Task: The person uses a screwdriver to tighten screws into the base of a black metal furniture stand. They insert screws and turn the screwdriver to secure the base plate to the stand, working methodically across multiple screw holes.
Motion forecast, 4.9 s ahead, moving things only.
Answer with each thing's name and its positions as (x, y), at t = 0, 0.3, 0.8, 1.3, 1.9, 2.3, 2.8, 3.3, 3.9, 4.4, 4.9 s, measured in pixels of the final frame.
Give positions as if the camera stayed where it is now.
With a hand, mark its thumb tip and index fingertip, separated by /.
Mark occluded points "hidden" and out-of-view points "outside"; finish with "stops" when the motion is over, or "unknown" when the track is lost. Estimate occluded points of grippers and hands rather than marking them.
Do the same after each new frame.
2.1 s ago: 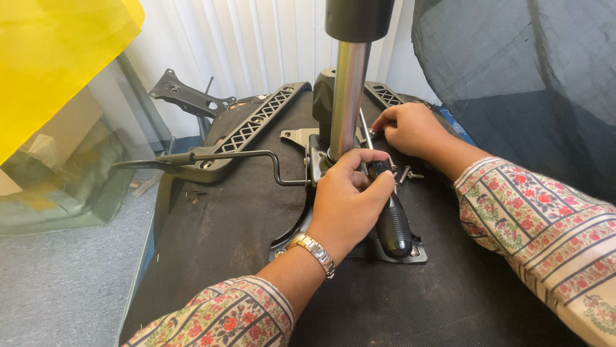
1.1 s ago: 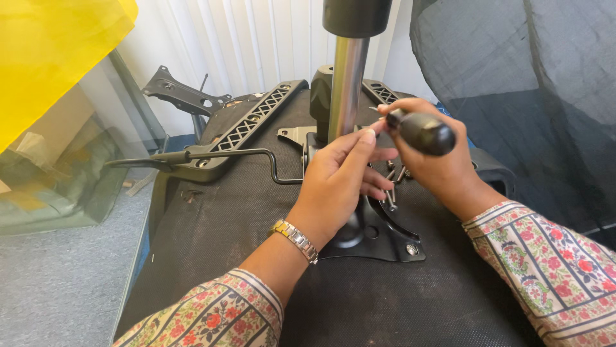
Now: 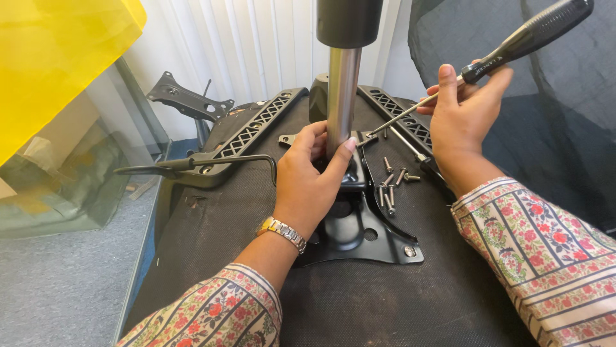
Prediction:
black-handled screwdriver: (483, 67) (474, 67) (463, 69) (450, 59) (441, 34) (432, 34) (422, 36) (423, 33) (425, 34) (423, 42) (414, 44)
right hand: (443, 66)/(476, 62) (433, 71)/(475, 58) (428, 73)/(460, 62) (431, 66)/(445, 55) (420, 40)/(419, 43) (411, 35)/(413, 34) (402, 42)/(417, 32) (409, 40)/(422, 31) (414, 37)/(422, 17) (416, 48)/(427, 24) (402, 54)/(425, 35)

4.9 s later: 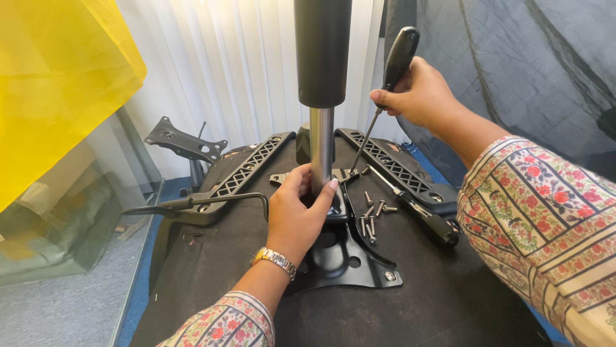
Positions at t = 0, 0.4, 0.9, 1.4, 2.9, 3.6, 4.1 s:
left hand: (333, 184)/(319, 168) (332, 185)/(320, 171) (339, 171)/(324, 172) (340, 178)/(324, 178) (340, 179)/(320, 182) stops
right hand: (377, 98)/(396, 82) (380, 95)/(401, 80) (376, 92)/(389, 73) (379, 91)/(385, 71) (379, 98)/(403, 80) (376, 96)/(394, 76) (376, 96)/(394, 79)

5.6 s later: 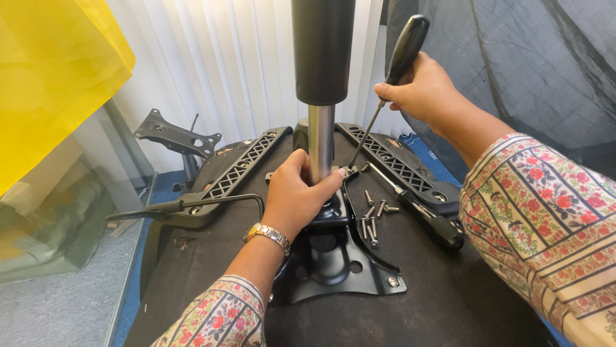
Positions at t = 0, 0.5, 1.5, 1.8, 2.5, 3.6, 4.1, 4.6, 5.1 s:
right hand: (379, 90)/(393, 75) (383, 86)/(399, 69) (374, 82)/(384, 60) (377, 87)/(393, 65) (377, 86)/(398, 66) (375, 86)/(397, 63) (373, 82)/(383, 66) (371, 79)/(383, 59) (370, 81)/(380, 57)

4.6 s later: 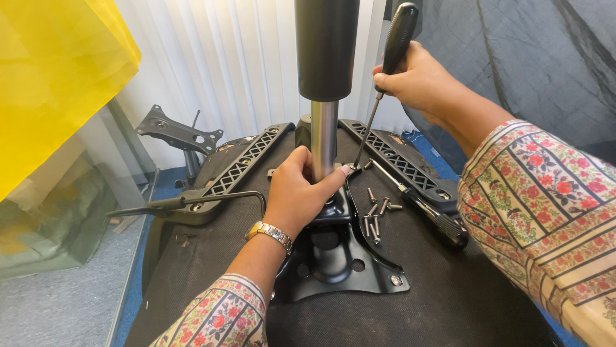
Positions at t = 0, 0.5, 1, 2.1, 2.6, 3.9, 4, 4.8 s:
right hand: (373, 77)/(385, 57) (372, 78)/(382, 55) (374, 77)/(390, 58) (377, 81)/(392, 62) (377, 83)/(397, 63) (379, 77)/(398, 58) (377, 74)/(386, 54) (385, 79)/(408, 61)

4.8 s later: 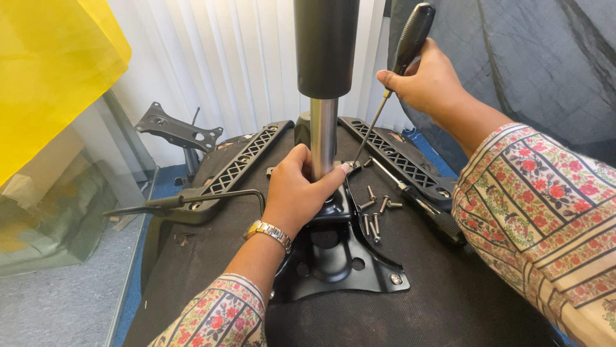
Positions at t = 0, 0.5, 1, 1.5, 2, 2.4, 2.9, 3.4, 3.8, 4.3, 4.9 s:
black-handled screwdriver: (396, 73) (386, 74) (388, 74) (386, 75) (386, 76) (387, 79) (391, 80) (393, 80) (405, 81) (418, 94) (394, 160)
right hand: (385, 78)/(408, 59) (372, 78)/(390, 57) (377, 71)/(390, 49) (373, 77)/(391, 54) (379, 81)/(398, 60) (378, 83)/(399, 66) (380, 88)/(404, 67) (384, 82)/(400, 63) (399, 75)/(417, 61) (413, 76)/(427, 77) (371, 146)/(377, 149)

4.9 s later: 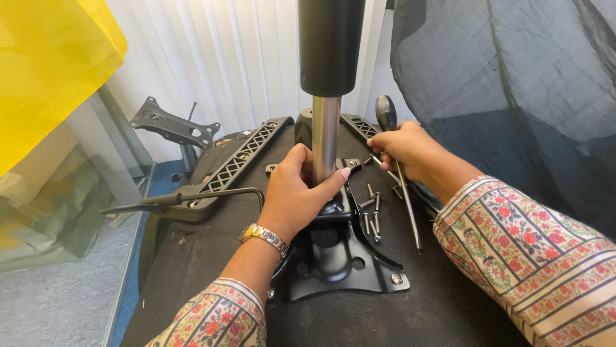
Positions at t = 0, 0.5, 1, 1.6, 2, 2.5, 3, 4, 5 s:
black-handled screwdriver: (395, 154) (382, 166) (380, 169) (377, 174) (376, 175) (377, 173) (379, 174) (382, 172) (396, 170)
left hand: (345, 174)/(319, 173) (346, 173)/(319, 172) (346, 172)/(319, 172) (346, 173)/(318, 173) (345, 174)/(321, 171) (346, 171)/(318, 171) (344, 172)/(319, 171) (341, 172)/(304, 165) (366, 181)/(368, 162)
right hand: (371, 140)/(377, 143) (362, 175)/(382, 148) (369, 171)/(378, 158) (357, 181)/(370, 166) (355, 180)/(361, 175) (355, 173)/(363, 173) (352, 182)/(367, 182) (363, 186)/(361, 169) (369, 158)/(371, 152)

